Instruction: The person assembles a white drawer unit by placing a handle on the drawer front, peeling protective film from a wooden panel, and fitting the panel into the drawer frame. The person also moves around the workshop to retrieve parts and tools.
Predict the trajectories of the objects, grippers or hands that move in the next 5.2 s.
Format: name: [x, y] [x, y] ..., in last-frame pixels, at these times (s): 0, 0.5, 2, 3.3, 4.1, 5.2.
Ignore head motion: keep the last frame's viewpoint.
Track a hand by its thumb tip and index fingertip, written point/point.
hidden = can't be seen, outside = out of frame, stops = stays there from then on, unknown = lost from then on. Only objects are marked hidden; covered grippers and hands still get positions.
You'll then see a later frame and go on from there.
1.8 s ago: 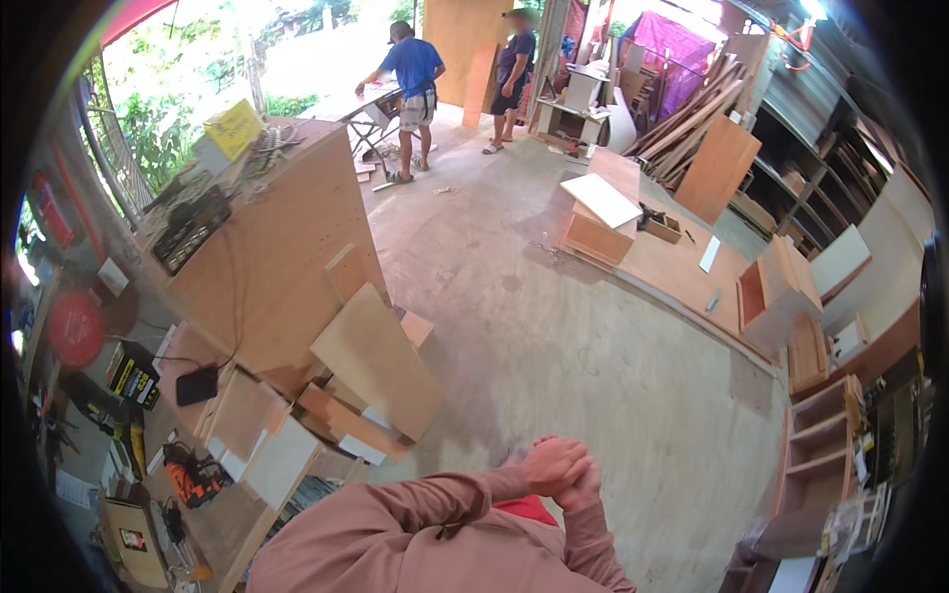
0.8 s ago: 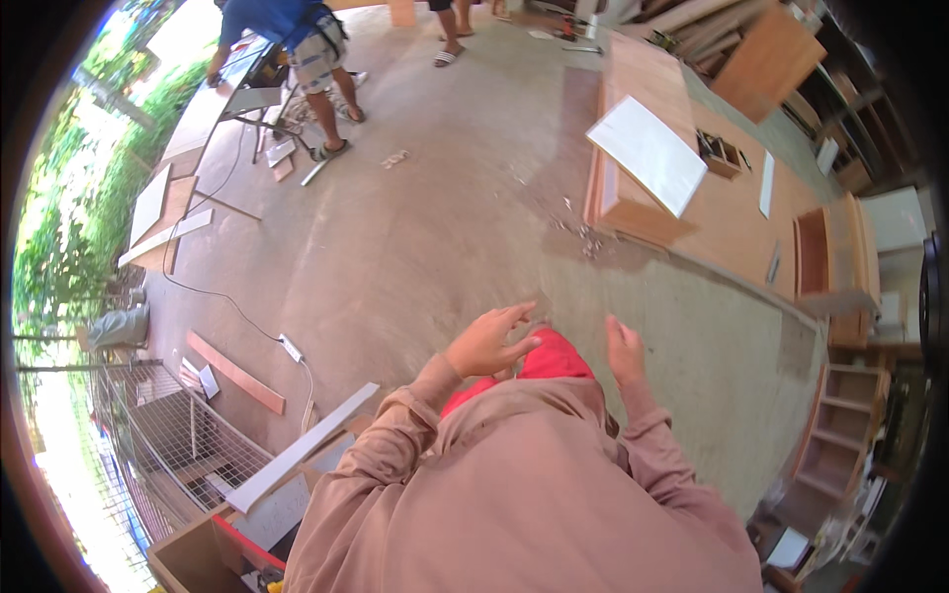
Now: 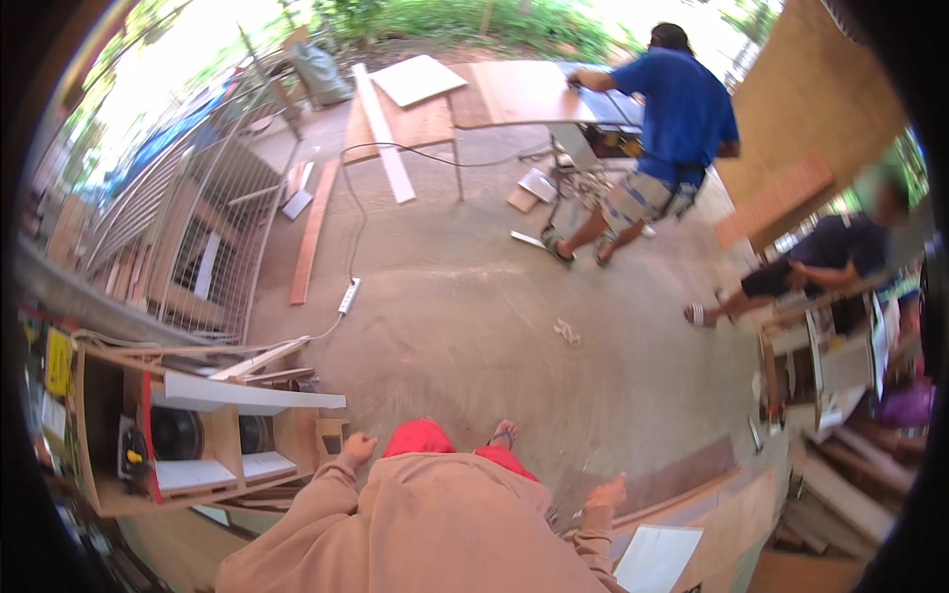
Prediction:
left hand: [377, 440]/[371, 442] [340, 413]/[339, 418] [224, 117]/[238, 105] [308, 41]/[311, 43] [312, 42]/[313, 40] [356, 51]/[355, 62]
right hand: [625, 473]/[611, 478] [504, 302]/[498, 292] [229, 110]/[232, 105] [307, 39]/[310, 38] [337, 40]/[334, 47] [325, 87]/[329, 91]

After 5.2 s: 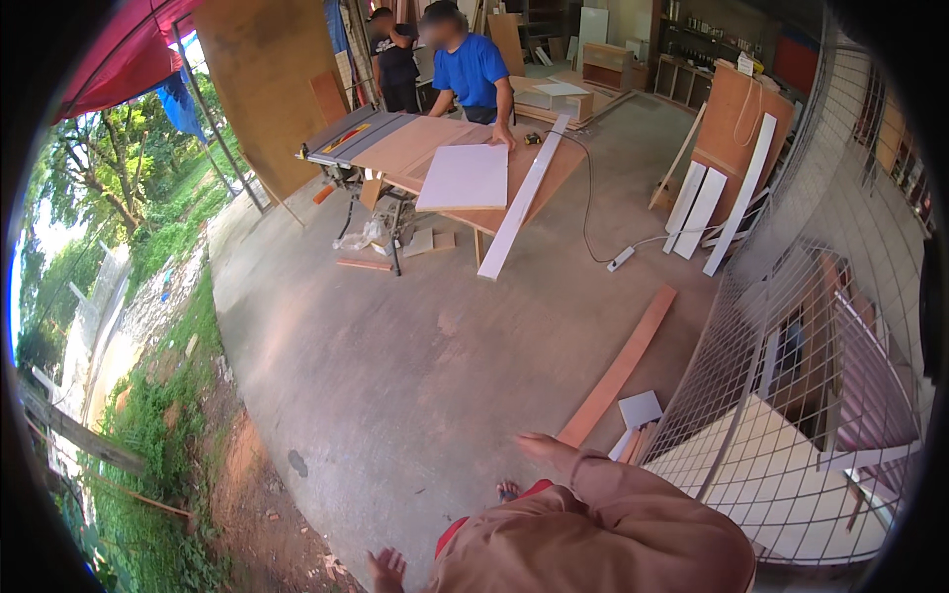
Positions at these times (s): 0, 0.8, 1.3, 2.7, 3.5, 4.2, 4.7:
left hand: [363, 548]/[386, 546] [440, 416]/[440, 423] [597, 320]/[611, 316] [645, 162]/[646, 168] [630, 108]/[633, 113] [658, 82]/[660, 84] [693, 43]/[693, 45]
right hand: [515, 436]/[510, 439] [572, 409]/[568, 418] [593, 427]/[585, 435] [673, 219]/[671, 225] [639, 149]/[640, 155] [650, 149]/[648, 151] [696, 145]/[694, 147]

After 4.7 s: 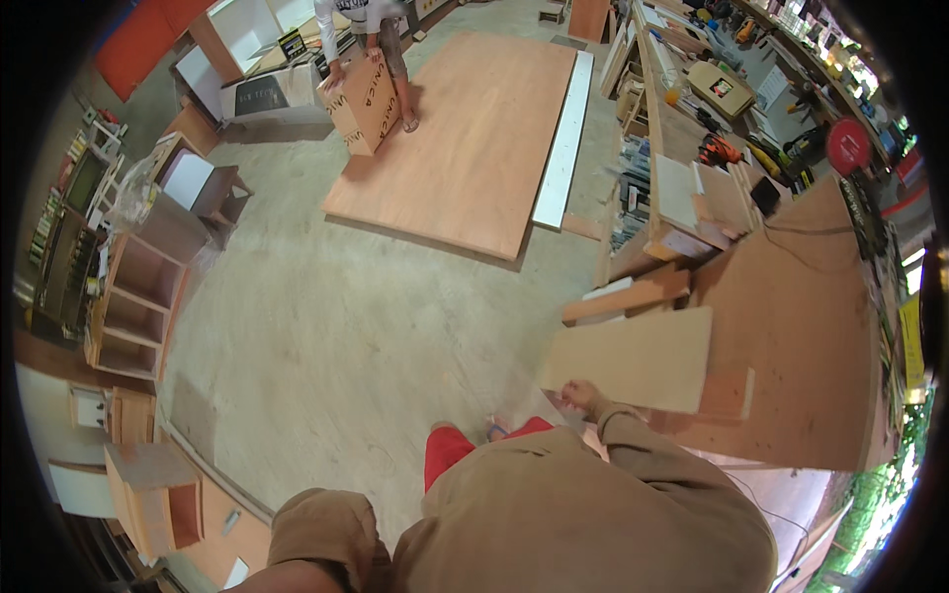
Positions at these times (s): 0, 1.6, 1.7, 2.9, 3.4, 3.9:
small clear printed protective film: hidden hidden hidden [322, 111] [332, 122] [325, 154]
right hand: [560, 390]/[561, 393] [462, 97]/[466, 103] [464, 108]/[467, 114] [319, 88]/[325, 80] [320, 92]/[325, 80] [318, 95]/[324, 80]

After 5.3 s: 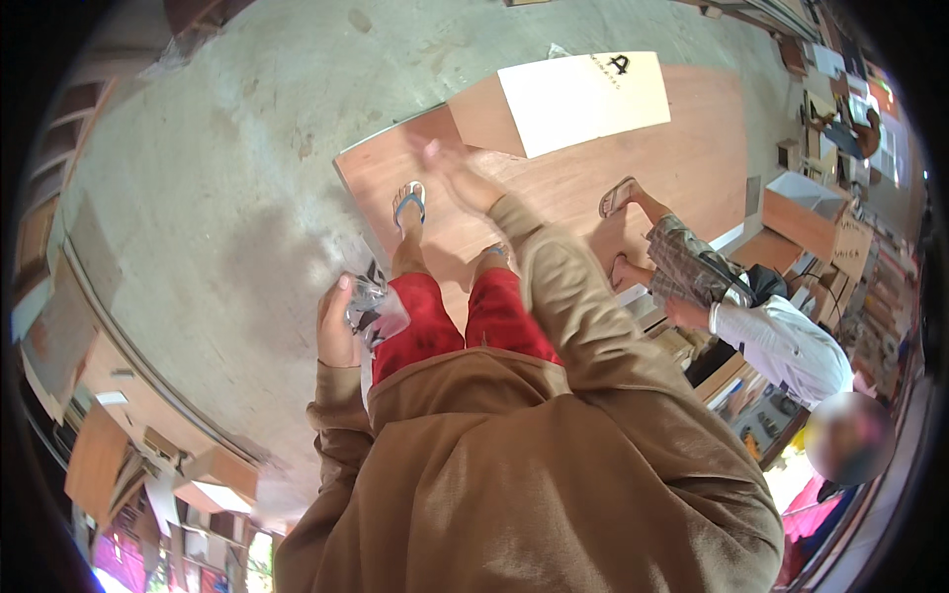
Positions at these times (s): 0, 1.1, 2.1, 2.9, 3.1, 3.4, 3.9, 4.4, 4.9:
small clear printed protective film: [371, 307] [531, 79] [600, 86] stops
large clear printed protective film: [539, 119] [539, 119] [533, 117] [555, 115] [554, 108] [522, 147] [520, 160] [529, 136] [493, 148]
left hand: [342, 281]/[360, 275] [553, 90]/[539, 80] [594, 117]/[602, 99] stops
right hand: [436, 143]/[428, 146] [521, 172]/[513, 167] [573, 154]/[559, 162] [618, 111]/[609, 112] [614, 121]/[604, 118] [564, 178]/[554, 177] [569, 194]/[571, 211] [577, 130]/[577, 130] [513, 155]/[519, 154]

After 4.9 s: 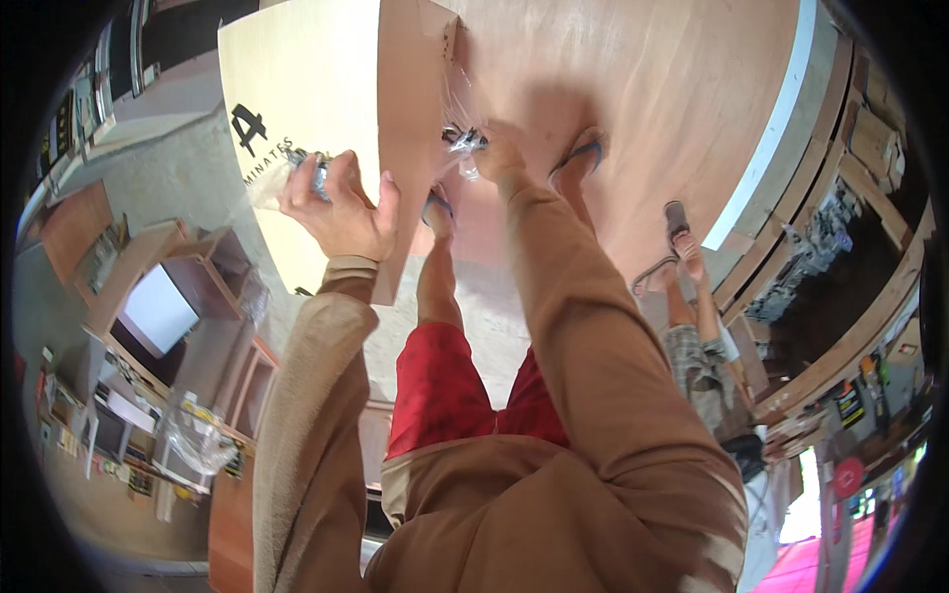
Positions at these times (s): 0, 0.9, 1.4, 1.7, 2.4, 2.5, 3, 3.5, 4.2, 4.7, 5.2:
small clear printed protective film: [311, 173] [320, 188] [313, 179] [310, 183] [309, 188] [308, 187] [308, 188] [306, 186] [308, 194] [303, 193] [308, 184]
large clear printed protective film: [463, 133] [486, 84] [496, 89] [445, 75] [475, 57] [476, 59] [480, 56] [476, 64] [450, 88] [499, 130] [526, 208]
left hand: [383, 180]/[344, 159] [387, 184]/[353, 165] [384, 188]/[347, 168] [383, 185]/[343, 164] [375, 189]/[339, 168] [378, 189]/[340, 168] [377, 189]/[339, 168] [369, 189]/[336, 169] [373, 196]/[334, 176] [379, 190]/[335, 171] [379, 180]/[339, 163]
right hand: [466, 159]/[474, 136] [537, 67]/[532, 66] [547, 106]/[543, 81] [427, 60]/[431, 39] [425, 36]/[426, 35] [428, 32]/[430, 33] [417, 34]/[418, 34] [510, 39]/[507, 40] [445, 29]/[451, 35] [557, 152]/[559, 157] [566, 263]/[572, 267]

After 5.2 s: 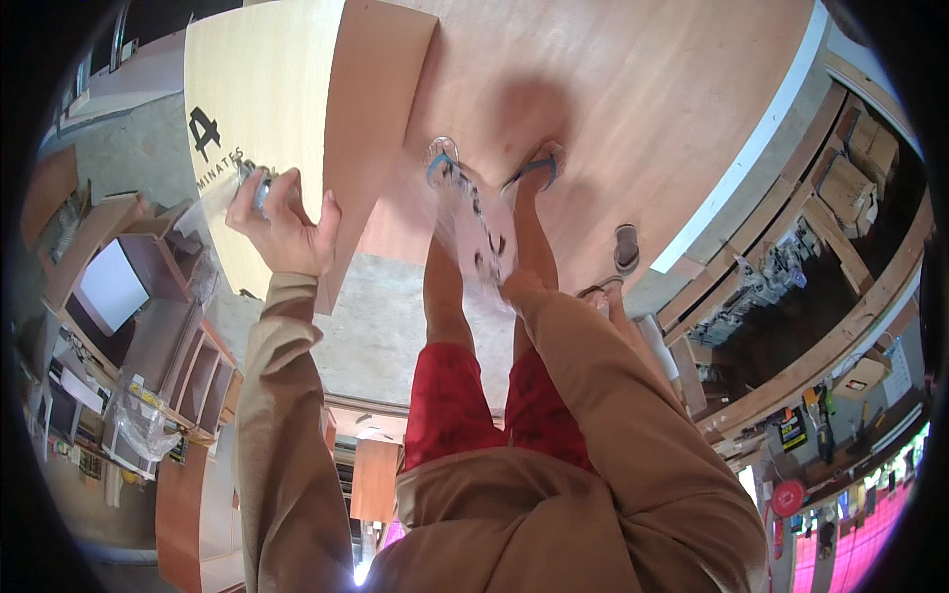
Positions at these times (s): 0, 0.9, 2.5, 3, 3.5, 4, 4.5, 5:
light wooden laminate box: [304, 126] [304, 126] [310, 140] [331, 159] [311, 156] [281, 168] [281, 163] [319, 144]
small clear printed protective film: [257, 187] [794, 428] hidden hidden hidden hidden hidden hidden
large clear printed protective film: [472, 222] [745, 398] hidden hidden hidden hidden hidden hidden
left hand: [325, 189]/[288, 168] [711, 382]/[740, 326] [401, 62]/[405, 50] [423, 51]/[427, 45] [438, 27]/[450, 12] [383, 48]/[381, 52] [359, 108]/[358, 95] [386, 83]/[399, 73]
right hand: [505, 279]/[510, 283] [782, 429]/[803, 409] unknown

